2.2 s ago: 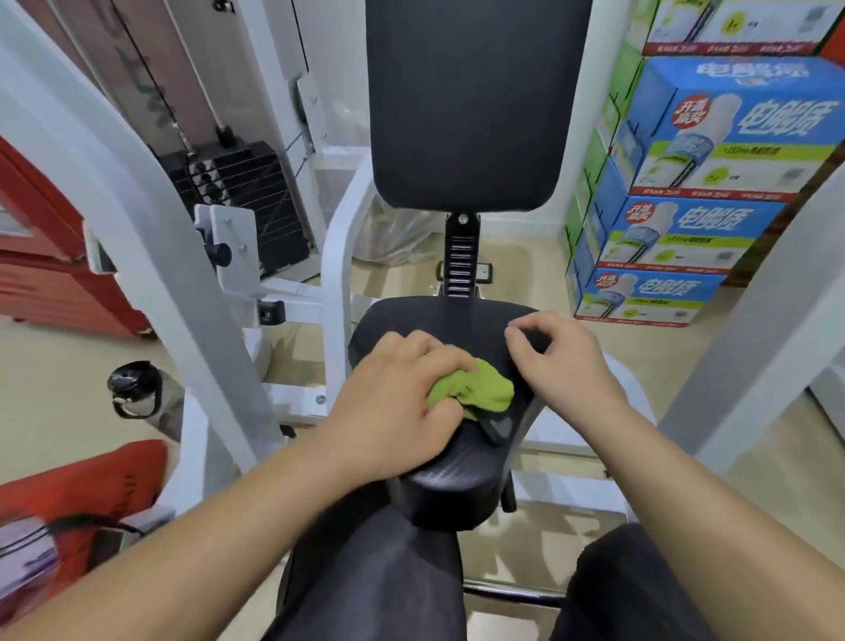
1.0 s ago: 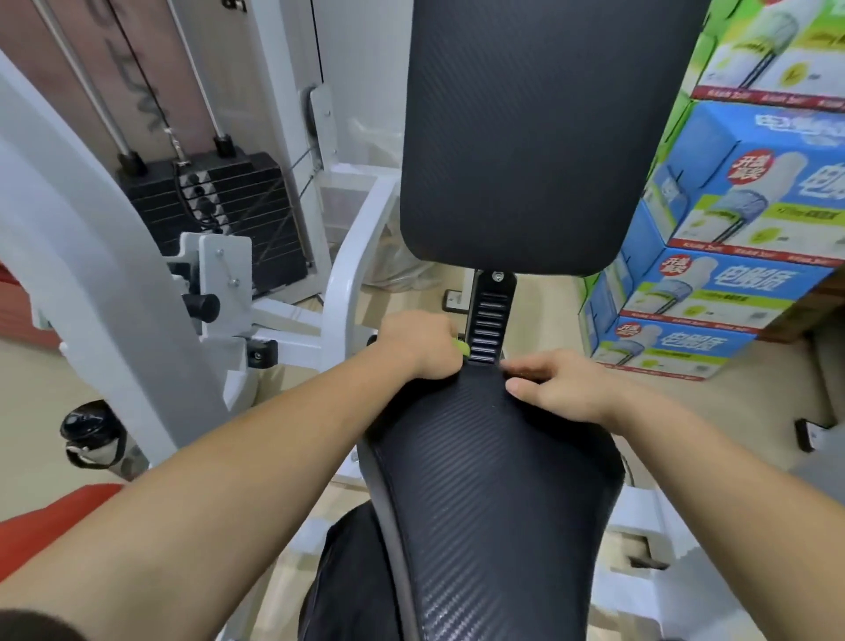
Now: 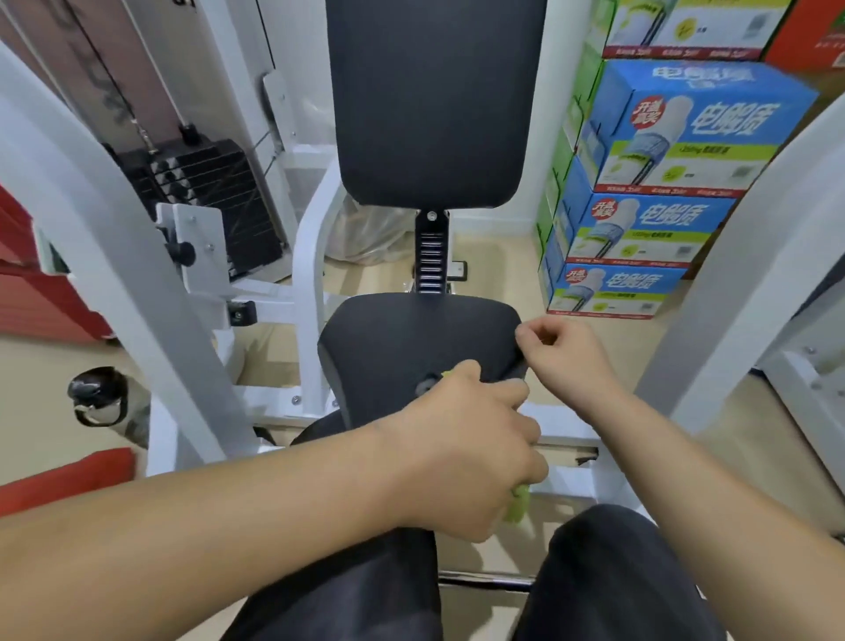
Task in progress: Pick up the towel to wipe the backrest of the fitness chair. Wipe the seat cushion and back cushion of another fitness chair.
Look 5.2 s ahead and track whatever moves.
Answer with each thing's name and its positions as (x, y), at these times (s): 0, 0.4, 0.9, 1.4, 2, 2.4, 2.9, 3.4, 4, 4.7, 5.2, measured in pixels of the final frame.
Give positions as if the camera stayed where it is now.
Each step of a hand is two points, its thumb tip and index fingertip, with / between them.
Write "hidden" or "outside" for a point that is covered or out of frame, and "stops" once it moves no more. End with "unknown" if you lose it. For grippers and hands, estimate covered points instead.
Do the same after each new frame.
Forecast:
green towel: (518, 502) (398, 425) (328, 373) (316, 342) (395, 300) (435, 468) hidden hidden hidden hidden hidden
left hand: (508, 481)/(497, 480) (397, 426)/(408, 370) (318, 373)/(313, 377) (308, 347)/(294, 352) (387, 295)/(379, 285) (387, 502)/(414, 445) unknown
right hand: (521, 331)/(513, 345) (400, 377)/(380, 367) (339, 309)/(350, 334) (379, 334)/(388, 324) (424, 313)/(413, 313) (516, 317)/(515, 359) unknown

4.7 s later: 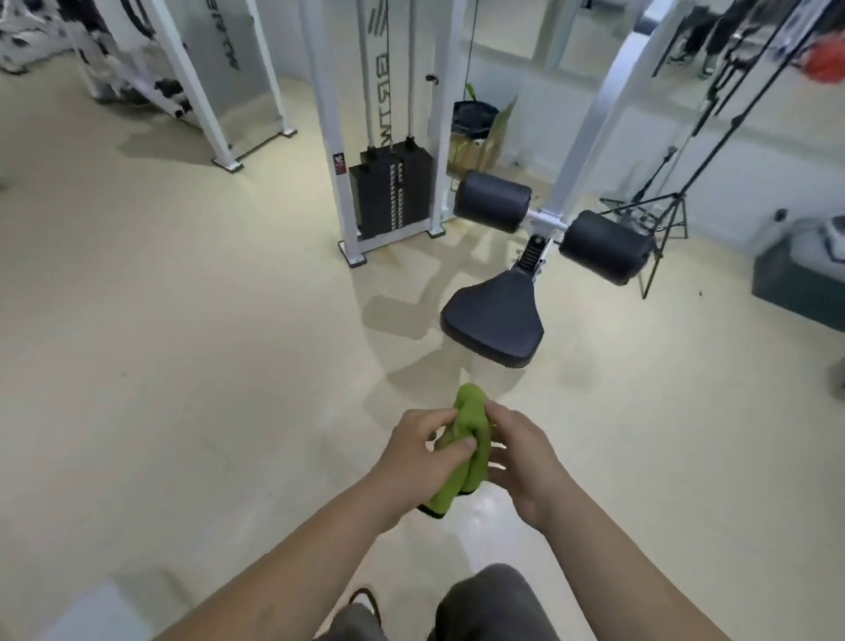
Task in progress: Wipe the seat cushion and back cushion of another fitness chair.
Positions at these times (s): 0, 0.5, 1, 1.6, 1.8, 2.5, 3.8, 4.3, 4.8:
green towel: (462, 447) (540, 296) (507, 266) (497, 282) (516, 309) (528, 284) (532, 299) (491, 311) (544, 305)
left hand: (475, 440)/(477, 421) (546, 275)/(545, 280) (512, 266)/(498, 255) (493, 290)/(493, 271) (514, 319)/(516, 306) (521, 288)/(529, 273) (519, 308)/(534, 295) (484, 328)/(489, 310) (539, 316)/(546, 300)
right hand: (479, 405)/(466, 420) (550, 264)/(535, 282) (543, 283)/(545, 294) (535, 312)/(541, 315) (534, 313)/(540, 316) (542, 310)/(538, 314) (539, 314)/(539, 314) (541, 311)/(536, 312) (561, 328)/(544, 333)

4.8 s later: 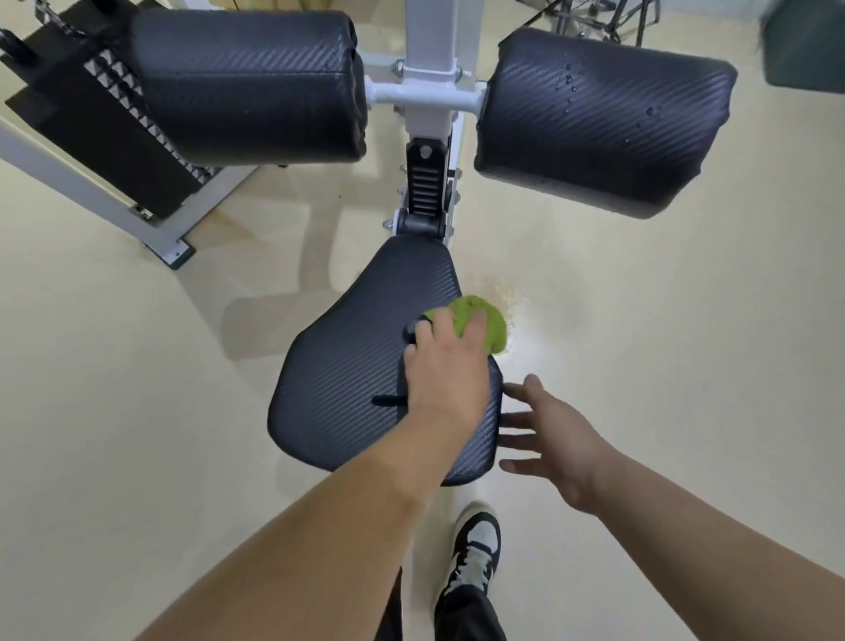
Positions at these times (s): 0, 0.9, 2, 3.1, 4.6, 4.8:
green towel: (475, 324) (349, 307) (353, 289) (500, 506) (462, 281) (490, 339)
left hand: (473, 352)/(476, 309) (342, 345)/(341, 302) (343, 277)/(348, 273) (479, 489)/(486, 494) (425, 343)/(412, 269) (425, 346)/(411, 269)
right hand: (529, 378)/(495, 392) (394, 283)/(454, 252) (368, 287)/(456, 248) (494, 389)/(497, 403) (458, 268)/(460, 268) (485, 319)/(482, 329)

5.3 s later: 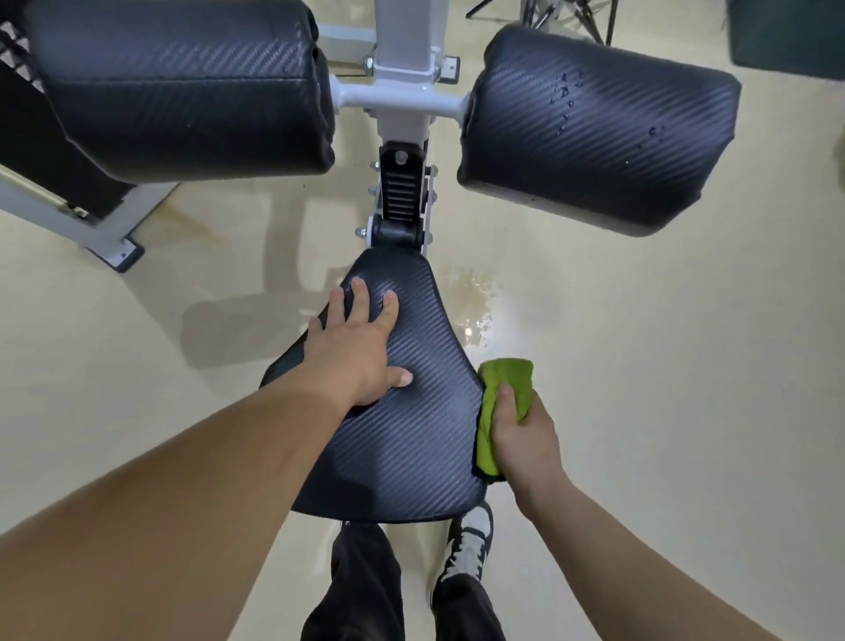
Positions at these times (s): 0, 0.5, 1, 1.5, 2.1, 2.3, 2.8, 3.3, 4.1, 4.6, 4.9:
green towel: (503, 403) (491, 388) (370, 311) (360, 339) (402, 352) (180, 204) outside outside outside outside outside
black roller pad: (182, 86) (182, 86) (182, 86) (182, 86) (182, 86) (182, 86) (182, 86) (210, 75) (183, 71) (206, 68) (173, 74)
left hand: (409, 371)/(391, 287) (323, 408)/(320, 353) (299, 354)/(298, 304) (304, 401)/(303, 342) (438, 389)/(348, 195) (201, 187)/outside outside (199, 9)/outside (265, 60)/outside outside outside
right hand: (506, 386)/(494, 394) (488, 374)/(492, 392) (374, 345)/(378, 310) (348, 352)/(364, 324) (417, 249)/(421, 274) (191, 47)/(180, 87) outside (296, 81)/(306, 42) (317, 117)/(268, 39) (288, 12)/(292, 43) (313, 68)/(286, 74)

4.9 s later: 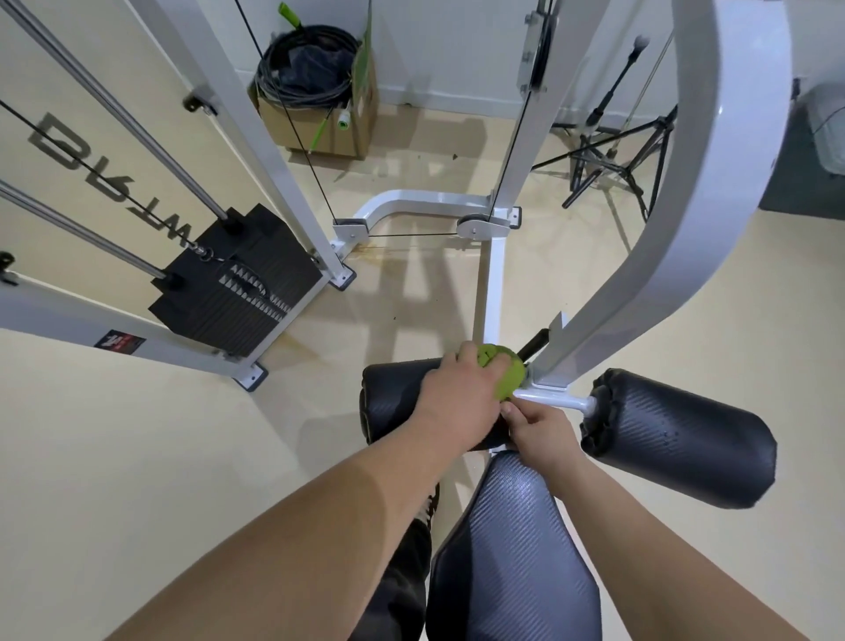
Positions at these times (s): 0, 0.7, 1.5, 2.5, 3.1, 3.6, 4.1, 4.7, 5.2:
green towel: (503, 369) (471, 373) (519, 365) (396, 401) (477, 362) (464, 362) (463, 361) (445, 375) (504, 362)
black roller pad: (416, 400) (439, 406) (423, 400) (437, 405) (413, 402) (422, 403) (424, 404) (441, 405) (424, 405)
left hand: (494, 397)/(498, 353) (462, 388)/(464, 345) (514, 386)/(515, 350) (401, 422)/(382, 382) (480, 388)/(473, 345) (469, 390)/(457, 349) (465, 386)/(451, 354) (451, 407)/(436, 362) (505, 385)/(492, 349)
right hand: (507, 411)/(496, 422) (507, 419)/(498, 408) (511, 426)/(503, 429) (494, 407)/(504, 397) (492, 398)/(500, 376) (492, 406)/(497, 397) (493, 421)/(498, 415) (492, 409)/(499, 384) (504, 422)/(494, 413)

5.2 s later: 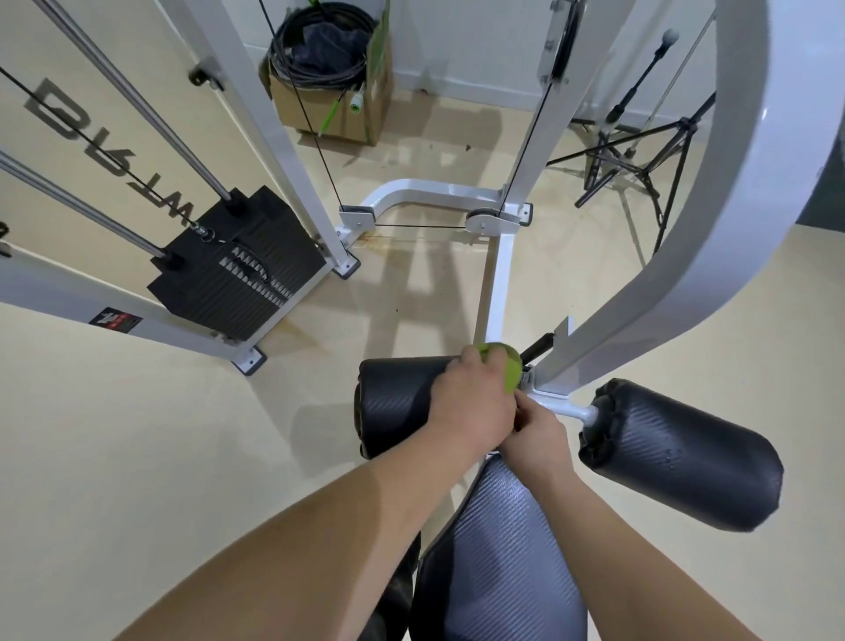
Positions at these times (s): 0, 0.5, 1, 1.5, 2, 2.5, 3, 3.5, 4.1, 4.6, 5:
green towel: (504, 365) (461, 360) (406, 384) (399, 360) (406, 362) (405, 363) (387, 362) (399, 385) (404, 361) (405, 375) (466, 389)
black roller pad: (420, 403) (432, 404) (436, 402) (443, 406) (437, 406) (438, 403) (434, 406) (435, 404) (441, 406) (437, 404) (433, 402)
left hand: (505, 389)/(493, 351) (465, 386)/(451, 354) (401, 407)/(384, 380) (394, 370)/(380, 340) (405, 374)/(391, 340) (411, 385)/(391, 355) (385, 367)/(366, 341) (395, 402)/(381, 360) (399, 371)/(383, 343) (404, 397)/(385, 364) (454, 416)/(452, 366)
right hand: (501, 426)/(491, 417) (490, 434)/(495, 409) (485, 412)/(495, 379) (486, 413)/(496, 386) (488, 417)/(495, 393) (490, 402)/(492, 387) (493, 407)/(495, 398) (483, 388)/(488, 387) (485, 414)/(487, 401) (483, 392)/(498, 382) (489, 431)/(491, 408)

